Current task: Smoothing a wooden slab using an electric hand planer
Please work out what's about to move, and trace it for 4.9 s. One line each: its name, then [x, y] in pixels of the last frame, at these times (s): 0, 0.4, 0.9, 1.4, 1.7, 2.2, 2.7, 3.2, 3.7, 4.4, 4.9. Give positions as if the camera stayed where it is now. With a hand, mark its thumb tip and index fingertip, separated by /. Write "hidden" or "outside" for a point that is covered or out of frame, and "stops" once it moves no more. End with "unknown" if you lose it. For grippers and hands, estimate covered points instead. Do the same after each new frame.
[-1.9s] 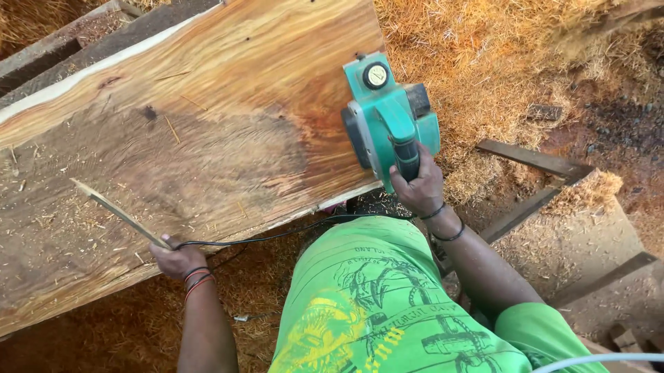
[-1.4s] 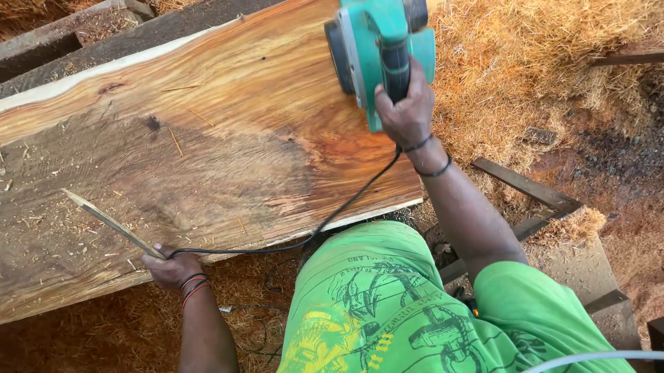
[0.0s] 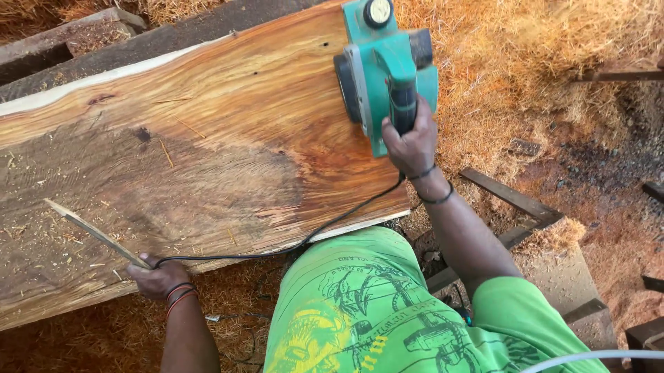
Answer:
teal electric hand planer: [388, 79] [366, 12] [305, 149] [259, 267] [235, 234] [239, 263] [222, 221] [265, 278] [222, 193] [276, 249] [207, 107]
thin pointed wooden stick: [98, 234] [99, 232] [70, 268] outside [30, 244] [37, 243] [35, 238] [42, 234] [32, 236] [36, 242] [44, 246]
black power cord: [301, 245] [287, 190] [268, 268] [198, 303] [131, 278] [151, 274] [122, 273] [209, 286] [223, 258] [212, 270] [228, 255]
left hand: [137, 253]/[135, 264] [138, 254]/[139, 261] [116, 288]/[127, 293] [28, 331]/[38, 331] [61, 272]/[72, 282] [68, 270]/[74, 278] [66, 269]/[74, 278] [70, 270]/[73, 276] [66, 268]/[67, 273] [69, 272]/[77, 277] [83, 274]/[86, 279]
right hand: [388, 121]/[407, 95] [365, 7]/outside [312, 180]/[327, 152] [266, 301]/[275, 287] [237, 245]/[247, 234] [238, 282]/[247, 266] [219, 222]/[230, 218] [264, 308]/[278, 288] [221, 190]/[236, 181] [276, 283]/[294, 262] [196, 102]/[218, 89]

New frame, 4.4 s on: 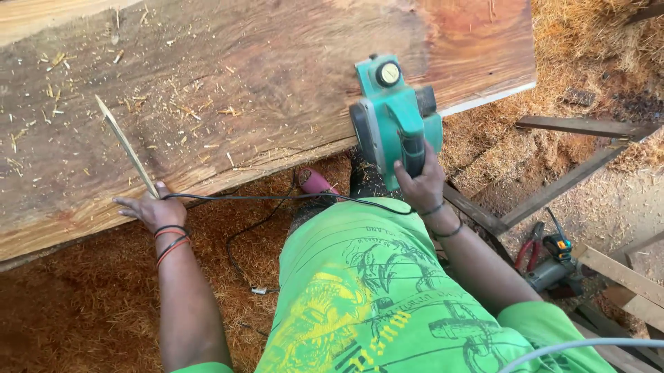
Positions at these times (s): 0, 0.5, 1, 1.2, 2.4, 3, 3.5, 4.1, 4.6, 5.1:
teal electric hand planer: [396, 122] outside [363, 13] [399, 90] [353, 9] [413, 114] outside [419, 65] [419, 71] [436, 84]
black power cord: [290, 197] [309, 177] [311, 194] [259, 187] [312, 180] [298, 192] [312, 174] [264, 191] [257, 190] [275, 192]
left hand: [157, 182]/[161, 194] [172, 183]/[171, 193] [172, 182]/[170, 190] [166, 178]/[173, 192] [167, 181]/[172, 197] [164, 175]/[165, 189] [167, 180]/[168, 195] [164, 180]/[164, 194] stops
right hand: [397, 160]/[414, 138] outside [369, 29]/outside [398, 130]/[414, 108] outside [413, 159]/[427, 141] outside [418, 96]/[437, 71] [417, 97]/[438, 71] [432, 114]/[453, 87]

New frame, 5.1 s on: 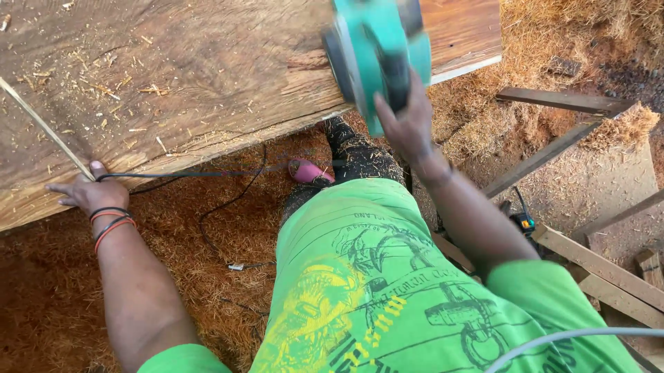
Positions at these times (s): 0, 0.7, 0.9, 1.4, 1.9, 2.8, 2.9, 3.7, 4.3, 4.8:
teal electric hand planer: [378, 57] [394, 61] [399, 62] [391, 23] [401, 34] outside outside [387, 58] outside outside
thin pointed wooden stick: [46, 127] [50, 132] [53, 133] [47, 123] [47, 127] [64, 127] [66, 130] [60, 115] [70, 126] [1, 148]
black power cord: [228, 173] [263, 143] [252, 170] [264, 150] [241, 155] [269, 129] [256, 100] [264, 174] [266, 120] [244, 151]
left hand: [89, 161]/[90, 174] [88, 156]/[91, 172] [89, 157]/[86, 171] [90, 159]/[95, 172] [89, 158]/[88, 176] [110, 159]/[99, 180] [110, 158]/[100, 182] [105, 154]/[107, 172] [118, 160]/[116, 172] [63, 186]/[65, 198]

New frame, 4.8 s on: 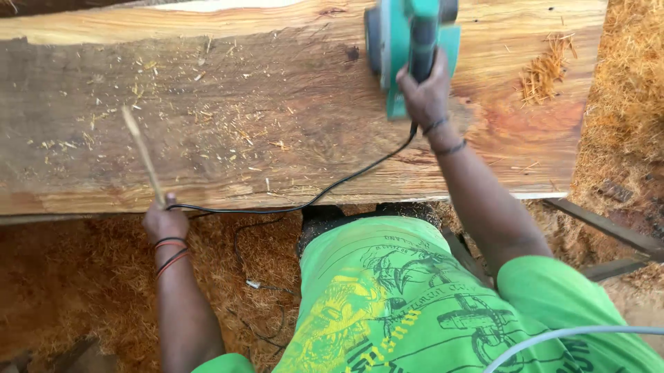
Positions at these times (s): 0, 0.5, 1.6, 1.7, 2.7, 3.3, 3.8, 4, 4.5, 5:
teal electric hand planer: [411, 41] [331, 58] [309, 69] [308, 62] [297, 50] outside [299, 47] outside [298, 61] [301, 73]
thin pointed wooden stick: [144, 155] [136, 125] hidden hidden [128, 53] [119, 55] [122, 53] [119, 52] [119, 56] [120, 61]
black power cord: [314, 200] [264, 222] [194, 198] [185, 195] [195, 200] [209, 197] [194, 191] [206, 187] [189, 192] [190, 194]
left hand: [173, 194]/[169, 203] [150, 161]/[151, 174] unknown
right hand: [406, 66]/[419, 57] [323, 86]/[341, 72] [314, 65]/[326, 61] [313, 60]/[324, 57] [291, 82]/[312, 66] [275, 31]/[295, 14] [284, 70]/[310, 56] [276, 13]/[298, 6] [284, 81]/[312, 69] [290, 94]/[314, 83]

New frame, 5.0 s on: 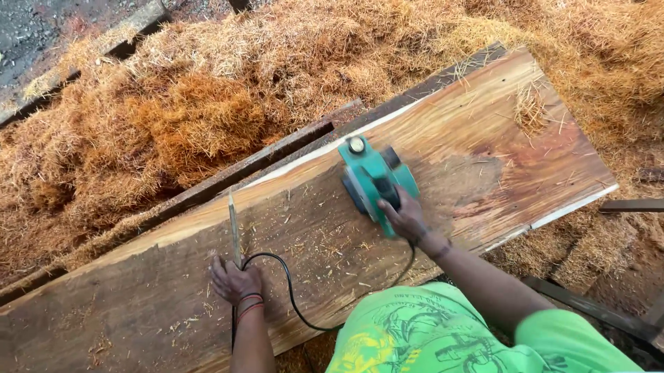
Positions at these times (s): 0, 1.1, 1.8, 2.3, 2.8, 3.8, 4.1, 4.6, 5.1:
teal electric hand planer: [378, 181] [364, 161] [374, 176] [372, 176] [354, 145] [360, 137] [396, 199] [359, 138] [373, 159]
black power cord: [309, 324] hidden hidden hidden hidden [320, 316] [306, 331] [326, 319] [320, 327]
right hand: [377, 198]/[388, 185] [358, 174]/[368, 160] [370, 196]/[379, 181] [370, 190]/[375, 180] [352, 154]/[358, 148] [365, 145]/[366, 149] [405, 223]/[405, 215] [363, 143]/[365, 144] [378, 171]/[383, 168]

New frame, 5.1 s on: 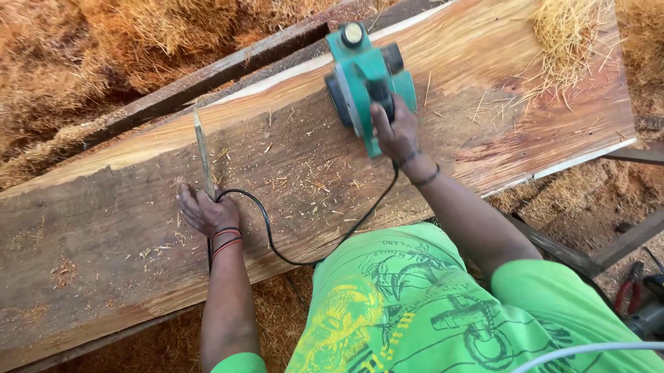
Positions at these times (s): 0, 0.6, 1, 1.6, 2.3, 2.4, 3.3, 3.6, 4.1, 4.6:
teal electric hand planer: [369, 88] [388, 128] [354, 50] [378, 109] [392, 139] [388, 131] [380, 116] [356, 61] [385, 128] [371, 91]
black power cord: [296, 262] [289, 263] [311, 252] [286, 263] [287, 265] [286, 262] [290, 264] [303, 255] [290, 265] [302, 265]
right hand: [374, 104]/[380, 100] [398, 155]/[398, 149] [357, 58]/[358, 57] [390, 137]/[391, 124] [401, 171]/[404, 158] [397, 163]/[403, 146] [377, 153]/[394, 129] [354, 87]/[372, 61] [387, 162]/[402, 141] [368, 121]/[386, 100]

